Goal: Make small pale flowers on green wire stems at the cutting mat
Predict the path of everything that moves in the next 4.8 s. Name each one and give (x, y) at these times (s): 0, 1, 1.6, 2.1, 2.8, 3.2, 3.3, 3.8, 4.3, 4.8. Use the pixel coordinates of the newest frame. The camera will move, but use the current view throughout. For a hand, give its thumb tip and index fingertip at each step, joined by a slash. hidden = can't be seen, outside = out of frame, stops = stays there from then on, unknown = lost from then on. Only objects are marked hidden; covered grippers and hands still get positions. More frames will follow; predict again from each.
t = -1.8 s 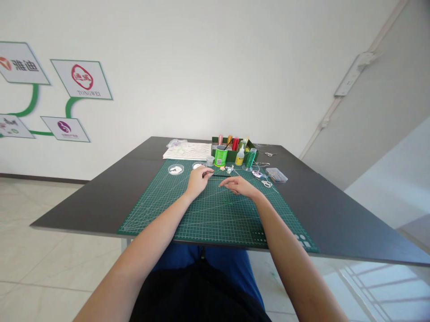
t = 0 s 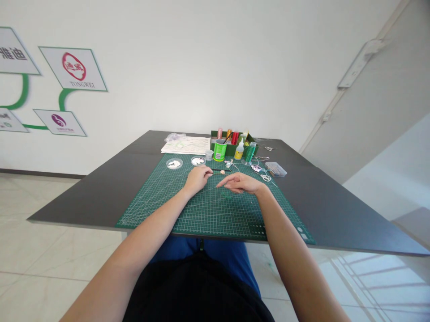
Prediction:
pale flower on green wire stem: (221, 172) (222, 176) (226, 183) (229, 187) (232, 188) (233, 186) (233, 185) (233, 182) (231, 177) (228, 170)
left hand: (211, 174)/(213, 175) (211, 177)/(214, 178) (215, 181)/(217, 182) (217, 184)/(221, 186) (221, 186)/(222, 187) (223, 184)/(223, 185) (223, 184)/(222, 185) (224, 181)/(222, 182) (221, 178)/(220, 178) (218, 174)/(221, 170)
right hand: (225, 187)/(216, 188) (226, 189)/(215, 189) (228, 178)/(218, 174) (230, 170)/(223, 167) (231, 169)/(224, 166) (230, 169)/(224, 165) (230, 169)/(224, 165) (227, 172)/(222, 168) (226, 178)/(220, 174) (226, 179)/(220, 178)

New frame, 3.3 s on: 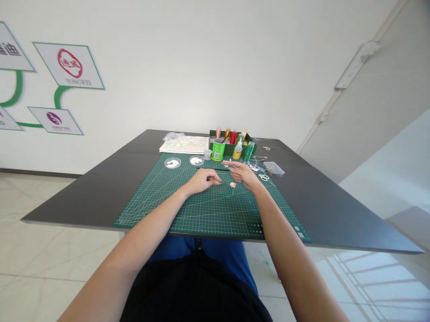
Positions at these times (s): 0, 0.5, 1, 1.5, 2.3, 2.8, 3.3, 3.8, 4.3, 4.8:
pale flower on green wire stem: (231, 184) (231, 181) (230, 176) (226, 169) (221, 163) (212, 158) (213, 157) (219, 161) stops
left hand: (221, 183)/(220, 184) (222, 181)/(220, 182) (220, 177)/(219, 177) (217, 173)/(219, 170) (212, 169)/(214, 167) (207, 166)/(207, 163) (207, 166)/(207, 163) (212, 168)/(212, 166) (211, 169)/(212, 165) (208, 170)/(211, 167)
right hand: (228, 169)/(222, 165) (226, 172)/(220, 168) (225, 177)/(219, 174) (224, 179)/(218, 177) (222, 182)/(216, 181) (229, 171)/(223, 168) (243, 169)/(244, 161) (216, 175)/(214, 163) (218, 174)/(213, 172) (218, 176)/(213, 176)

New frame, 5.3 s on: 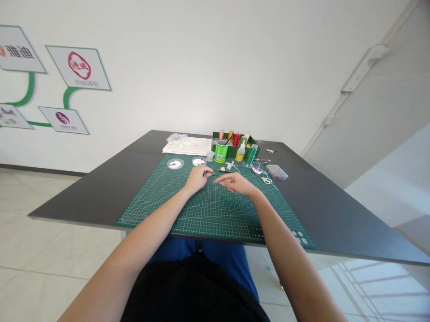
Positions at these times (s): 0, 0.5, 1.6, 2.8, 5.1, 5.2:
pale flower on green wire stem: (221, 170) (222, 176) (234, 187) (223, 162) (201, 151) (206, 153)
left hand: (210, 175)/(214, 172) (212, 179)/(218, 180) (221, 184)/(226, 186) (215, 170)/(217, 166) (200, 162)/(200, 155) (203, 163)/(204, 157)
right hand: (219, 184)/(214, 184) (224, 178)/(219, 178) (233, 168)/(227, 165) (232, 177)/(228, 176) unknown

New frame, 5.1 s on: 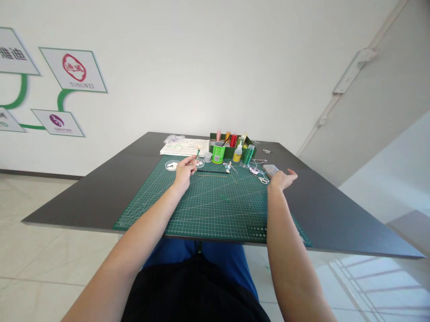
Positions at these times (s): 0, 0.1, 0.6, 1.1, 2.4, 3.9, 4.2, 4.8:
pale flower on green wire stem: (198, 152) (203, 154) (220, 163) (221, 164) (219, 171) (231, 195) (234, 197) (235, 186)
left hand: (198, 163)/(198, 157) (201, 164)/(201, 158) (213, 171)/(215, 167) (213, 173)/(215, 169) (209, 175)/(213, 174) (219, 197)/(223, 197) (221, 199)/(225, 198) (223, 192)/(224, 189)

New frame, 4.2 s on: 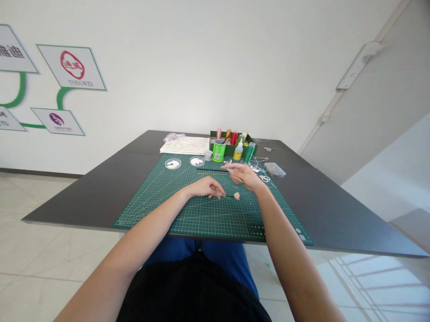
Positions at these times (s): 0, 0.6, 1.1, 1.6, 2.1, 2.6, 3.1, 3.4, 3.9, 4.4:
pale flower on green wire stem: (234, 196) (235, 185) (227, 168) (220, 162) (215, 160) (212, 161) (212, 163) (212, 164) (211, 163) (217, 170)
left hand: (221, 198)/(225, 197) (223, 190)/(225, 188) (218, 176)/(218, 175) (212, 170)/(213, 169) (208, 170)/(210, 166) (202, 169)/(207, 165) (200, 169)/(206, 167) (199, 169)/(206, 167) (199, 169)/(205, 167) (206, 174)/(210, 173)
right hand: (228, 170)/(221, 170) (227, 172)/(222, 171) (228, 176)/(223, 176) (227, 179)/(221, 179) (226, 179)/(221, 181) (225, 182)/(220, 184) (223, 185)/(218, 187) (221, 186)/(216, 188) (221, 185)/(215, 187) (223, 183)/(215, 183)

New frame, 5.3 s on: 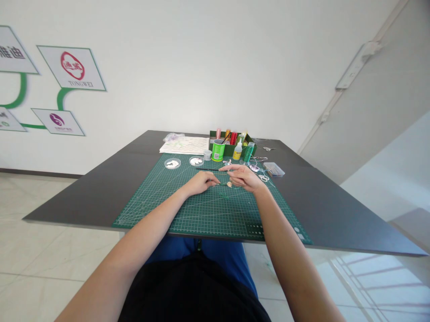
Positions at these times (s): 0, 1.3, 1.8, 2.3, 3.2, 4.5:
pale flower on green wire stem: (228, 184) (231, 183) (229, 176) (229, 178) (222, 176) (204, 153)
left hand: (216, 183)/(221, 185) (218, 183)/(222, 184) (217, 178)/(222, 176) (217, 178)/(221, 179) (210, 176)/(214, 176) (202, 164)/(202, 158)
right hand: (228, 174)/(219, 171) (227, 174)/(220, 170) (229, 178)/(220, 174) (227, 180)/(220, 178) (240, 162)/(241, 160) (247, 161)/(250, 157)

